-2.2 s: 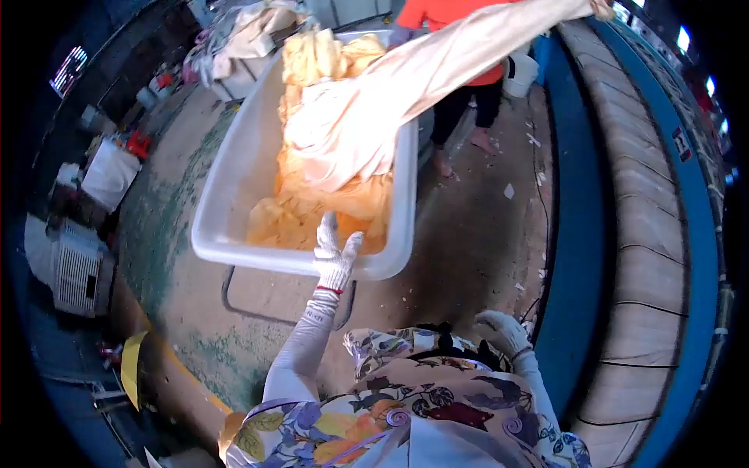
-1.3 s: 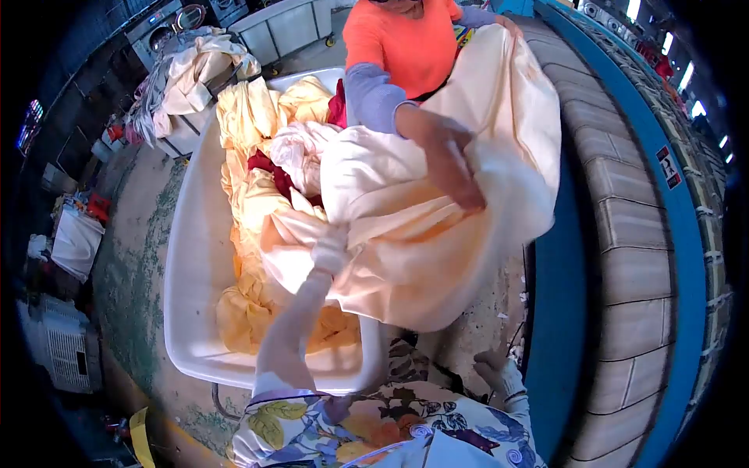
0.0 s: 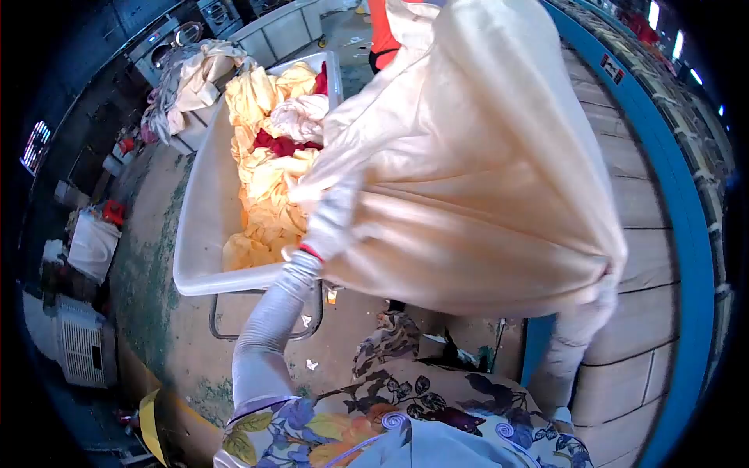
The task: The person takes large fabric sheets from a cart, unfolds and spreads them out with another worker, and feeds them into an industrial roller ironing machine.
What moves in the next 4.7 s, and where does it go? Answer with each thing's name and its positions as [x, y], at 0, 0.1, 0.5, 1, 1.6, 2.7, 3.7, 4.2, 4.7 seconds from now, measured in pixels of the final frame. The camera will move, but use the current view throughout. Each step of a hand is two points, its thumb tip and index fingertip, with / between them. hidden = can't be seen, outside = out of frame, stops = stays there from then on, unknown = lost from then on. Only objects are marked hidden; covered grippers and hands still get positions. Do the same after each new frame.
large cream sheet: [468, 181] [475, 180] [430, 160] [385, 147] [451, 215] [499, 282] [501, 242] [508, 288] [523, 305]
left hand: [379, 230]/[360, 179] [344, 216]/[315, 183] [348, 189]/[335, 187] [434, 251]/[443, 242] [442, 315]/[444, 309] [490, 361]/[494, 342] [459, 310]/[460, 305] [471, 372]/[473, 365] [442, 374]/[444, 368]
right hand: [594, 269]/[591, 247] [620, 268]/[620, 245] [490, 283]/[495, 274] [461, 248]/[455, 250] [556, 329]/[560, 301] [560, 407]/[564, 396] [614, 394]/[622, 378] [603, 412]/[614, 396] [611, 428]/[630, 414]

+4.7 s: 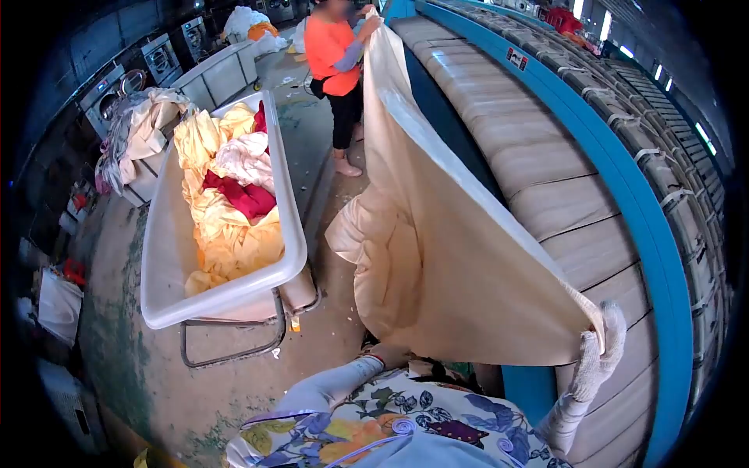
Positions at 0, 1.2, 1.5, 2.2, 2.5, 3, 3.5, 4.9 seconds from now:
large cream sheet: [451, 246] [488, 210] [496, 217] [440, 185] [417, 162] [340, 102] stops
yellow scalloped tablecloth: hidden hidden hidden [262, 248] [262, 248] [265, 231] [250, 180] [388, 173]
left hand: [412, 359]/[413, 354] [390, 340]/[389, 336] [391, 344]/[388, 341] [313, 244]/[313, 239] [257, 223]/[263, 230] [264, 217]/[266, 219] [271, 145]/[273, 141] [305, 233]/[297, 220]
right hand: [591, 334]/[604, 314] [619, 332]/[621, 320] [619, 319]/[636, 300] [558, 285]/[571, 259] [557, 244]/[569, 231] [397, 246]/[403, 241] [290, 194]/[295, 177] [500, 178]/[494, 175]

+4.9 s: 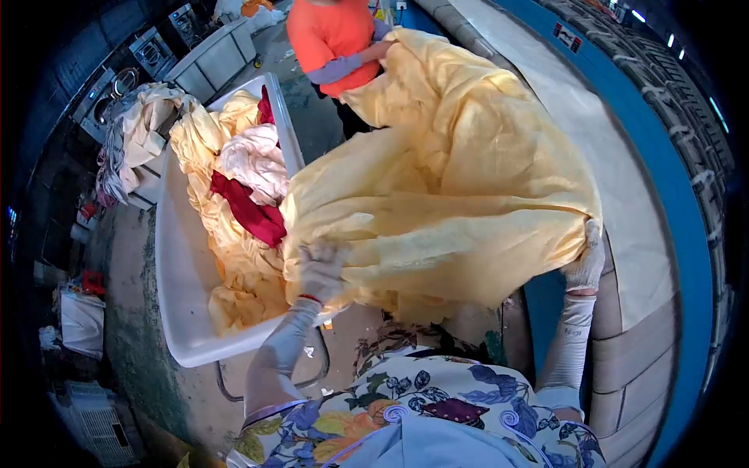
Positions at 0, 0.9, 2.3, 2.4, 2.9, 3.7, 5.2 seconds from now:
yellow scalloped tablecloth: [451, 193] [537, 266] [531, 251] [512, 241] [436, 209] [474, 237] [488, 128]
left hand: [348, 269]/[336, 254] [478, 391]/[483, 372] [474, 367]/[472, 335] [496, 369]/[501, 340] [490, 343]/[487, 330] [450, 354]/[452, 348] [562, 440]/[593, 428]
right hand: [591, 221]/[581, 211] [620, 297]/[625, 280] [651, 317]/[651, 311] [593, 347]/[599, 341] [546, 369]/[551, 364] [564, 383]/[573, 371] [539, 419]/[557, 411]

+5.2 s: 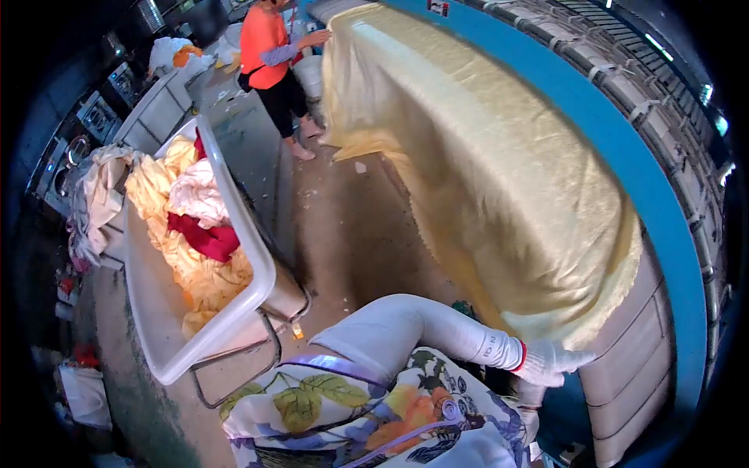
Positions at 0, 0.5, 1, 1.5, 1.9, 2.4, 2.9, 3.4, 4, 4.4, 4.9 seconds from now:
yellow satin tablecloth: [205, 314] [205, 314] [205, 314] [218, 314] [171, 260] [185, 208] [192, 128] [252, 82] [322, 161] [315, 138] [348, 170]
left hand: [558, 381]/[592, 356] [307, 261]/[286, 238] [244, 266]/[245, 263] [231, 320]/[228, 325] [213, 231]/[218, 232] [211, 222]/[230, 207] [209, 142]/[219, 137] [308, 105]/[315, 99] [379, 285]/[381, 273] [491, 296]/[487, 237] [455, 321]/[455, 305]
right hand: [529, 370]/[548, 355] [617, 272]/[627, 262] [233, 261]/[228, 257] [257, 225]/[253, 224] [233, 216]/[231, 203] [246, 137]/[251, 131] [499, 98]/[476, 85] [635, 262]/[638, 284] [651, 268]/[645, 228] [540, 248]/[550, 201] [578, 263]/[585, 220]

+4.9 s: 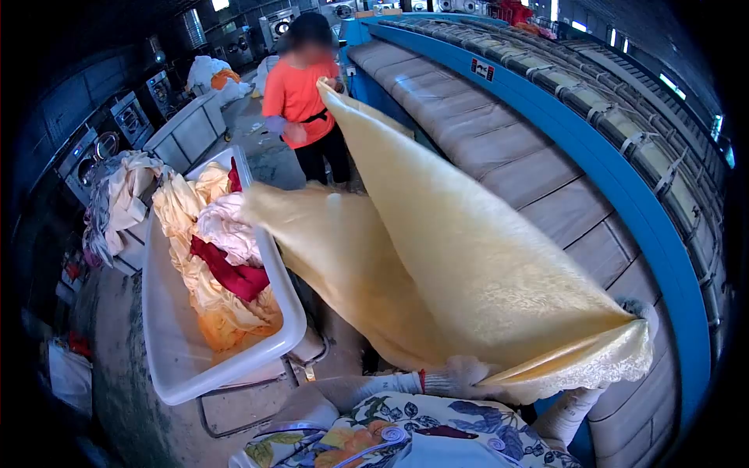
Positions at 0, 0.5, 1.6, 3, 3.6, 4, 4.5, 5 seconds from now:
yellow satin tablecloth: [439, 263] [403, 273] [497, 211] [528, 211] [504, 194] stops
dark red cloth: [232, 273] [232, 273] [232, 273] [232, 273] [232, 273] [232, 273] [232, 273] [291, 180]
left hand: [497, 391]/[496, 376] [497, 375]/[476, 333] [445, 359]/[444, 351] [386, 327]/[378, 317] [459, 362]/[459, 351] [454, 349]/[454, 335] [251, 285]/[223, 289] [263, 210]/[246, 199]
right hand: [620, 352]/[628, 316] [475, 358]/[472, 334] [600, 321]/[601, 312] [585, 342]/[603, 319] [332, 418]/[311, 406] [293, 414]/[289, 405] [372, 262]/[367, 269] [342, 258]/[341, 263]

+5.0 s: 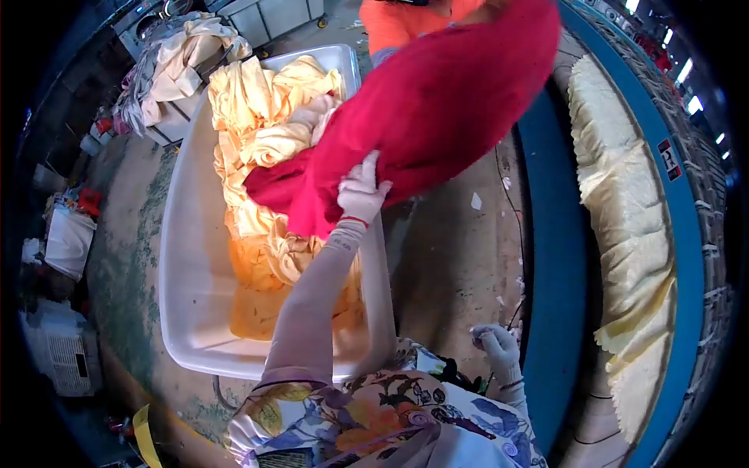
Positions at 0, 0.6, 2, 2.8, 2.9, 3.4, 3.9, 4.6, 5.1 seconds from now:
dark red cloth: [410, 123] [432, 274] [549, 329] [565, 340] [558, 337] [506, 312] [525, 317] [604, 312] [567, 349]
left hand: [391, 188]/[368, 157] [543, 427]/[569, 410] [522, 456]/[542, 436] [584, 450]/[591, 461] [579, 452]/[582, 456] outside/[528, 467] [520, 459]/[509, 460] [523, 438]/[526, 430] outside/[516, 452]
right hand: [486, 333]/[478, 333] [580, 342]/[572, 328] outside outside outside [560, 464]/[557, 444] [610, 441]/[609, 430] unknown

